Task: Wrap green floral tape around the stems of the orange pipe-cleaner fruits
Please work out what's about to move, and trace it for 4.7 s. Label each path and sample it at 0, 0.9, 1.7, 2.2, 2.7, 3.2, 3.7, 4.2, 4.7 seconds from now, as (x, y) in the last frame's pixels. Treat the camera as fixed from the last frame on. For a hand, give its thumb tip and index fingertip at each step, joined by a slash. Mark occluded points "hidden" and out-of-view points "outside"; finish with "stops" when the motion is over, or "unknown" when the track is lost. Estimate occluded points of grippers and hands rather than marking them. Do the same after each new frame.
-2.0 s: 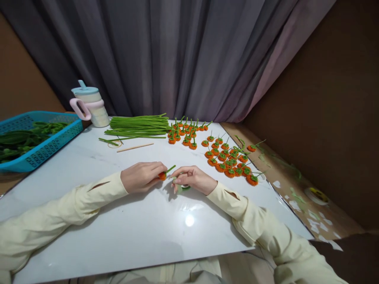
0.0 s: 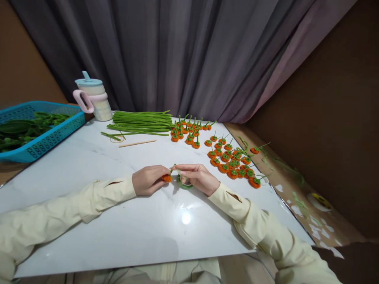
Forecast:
right hand: (180, 173)/(175, 166) (177, 175)/(177, 162) (173, 183)/(173, 176) (180, 178)/(180, 173) (179, 175)/(175, 173) (177, 174)/(177, 162) (175, 176)/(177, 169) (173, 176)/(175, 174) (172, 177)/(174, 175)

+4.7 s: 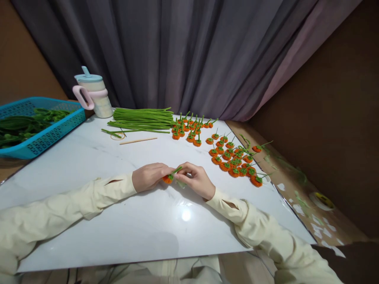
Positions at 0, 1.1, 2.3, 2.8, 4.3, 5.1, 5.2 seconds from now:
left hand: (166, 176)/(177, 172) (164, 175)/(176, 176) (165, 180)/(176, 176) (166, 180)/(176, 177) (168, 180)/(174, 178) (174, 175)/(172, 172) (174, 173)/(172, 172)

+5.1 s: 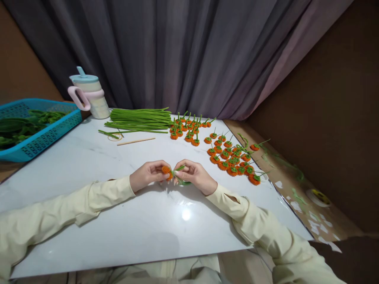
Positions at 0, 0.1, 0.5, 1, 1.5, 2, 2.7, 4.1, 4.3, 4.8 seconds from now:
orange pipe-cleaner fruit with green stem: (168, 172) (168, 171) (167, 169) (167, 170) (169, 172) (168, 177) (168, 184) (166, 187) (166, 187) (162, 175)
left hand: (172, 175)/(170, 172) (172, 173)/(169, 172) (167, 169)/(168, 172) (167, 171)/(168, 173) (170, 172)/(169, 175) (171, 180)/(169, 179) (168, 181)/(171, 186) (165, 179)/(171, 187) (163, 175)/(172, 187) (159, 165)/(165, 174)
right hand: (175, 173)/(176, 171) (175, 174)/(175, 171) (173, 175)/(173, 172) (174, 177)/(174, 173) (178, 174)/(176, 176) (178, 179)/(176, 179) (177, 182)/(175, 183) (175, 185)/(172, 186) (175, 183)/(173, 184) (169, 169)/(168, 172)

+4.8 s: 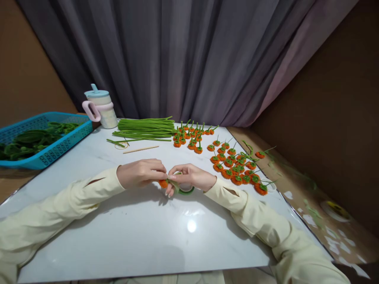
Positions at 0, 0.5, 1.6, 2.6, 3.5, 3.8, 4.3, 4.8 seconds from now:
orange pipe-cleaner fruit with green stem: (164, 184) (165, 182) (164, 173) (164, 182) (158, 191) (157, 190) (160, 186) (161, 182)
roll of green floral tape: (186, 188) (187, 189) (182, 189) (183, 188) hidden hidden (178, 189) (180, 189)
left hand: (161, 173)/(167, 183) (163, 175)/(169, 181) (167, 177)/(165, 175) (170, 193)/(169, 183) (163, 186)/(163, 189) (163, 185)/(162, 190) (164, 189)/(162, 190) (164, 187)/(165, 188)
right hand: (171, 178)/(170, 181) (172, 181)/(171, 181) (171, 176)/(173, 177) (167, 181)/(171, 182) (171, 183)/(168, 186) (168, 186)/(165, 189) (166, 188)/(168, 189) (168, 185)/(167, 186)

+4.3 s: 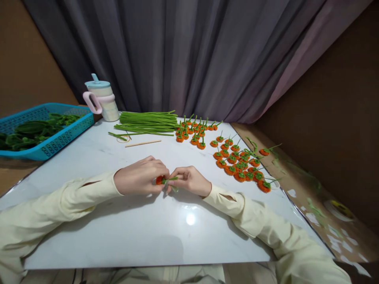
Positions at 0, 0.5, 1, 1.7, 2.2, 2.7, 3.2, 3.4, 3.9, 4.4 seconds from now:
orange pipe-cleaner fruit with green stem: (161, 181) (162, 177) (162, 174) stops
left hand: (165, 184)/(163, 185) (166, 182)/(166, 183) (165, 177)/(168, 178) (169, 173)/(170, 170) (168, 173)/(170, 173) (167, 171)/(168, 173) (166, 172)/(169, 170) (166, 173)/(169, 170) stops
right hand: (167, 183)/(169, 184) (169, 180)/(168, 181) (169, 175)/(169, 179) (172, 171)/(170, 175) (172, 171)/(170, 175) (171, 173)/(169, 178) (170, 176)/(168, 174) (168, 183)/(169, 173) (165, 182)/(167, 174) (169, 175)/(168, 179)

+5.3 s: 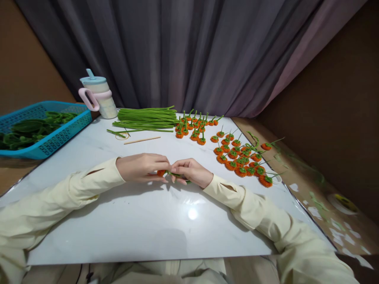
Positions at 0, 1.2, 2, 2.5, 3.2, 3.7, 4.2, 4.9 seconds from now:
orange pipe-cleaner fruit with green stem: (162, 173) (161, 178) (159, 176) (166, 165) (169, 162) (169, 163) (163, 163) (162, 164)
roll of green floral tape: (184, 180) (183, 181) (183, 180) (185, 181) (183, 176) (184, 178) (180, 175) (184, 166)
left hand: (166, 179)/(169, 175) (165, 181)/(167, 185) (162, 178)/(165, 183) (163, 168)/(160, 173) (165, 169)/(165, 168) (166, 166)/(170, 168) (168, 165)/(171, 165) (169, 173)/(167, 173)
right hand: (171, 171)/(171, 174) (169, 176)/(169, 179) (169, 174)/(169, 176) (169, 166)/(175, 165) (169, 164)/(172, 171) (171, 167)/(172, 169) (179, 167)/(170, 168) (180, 176)/(168, 171)

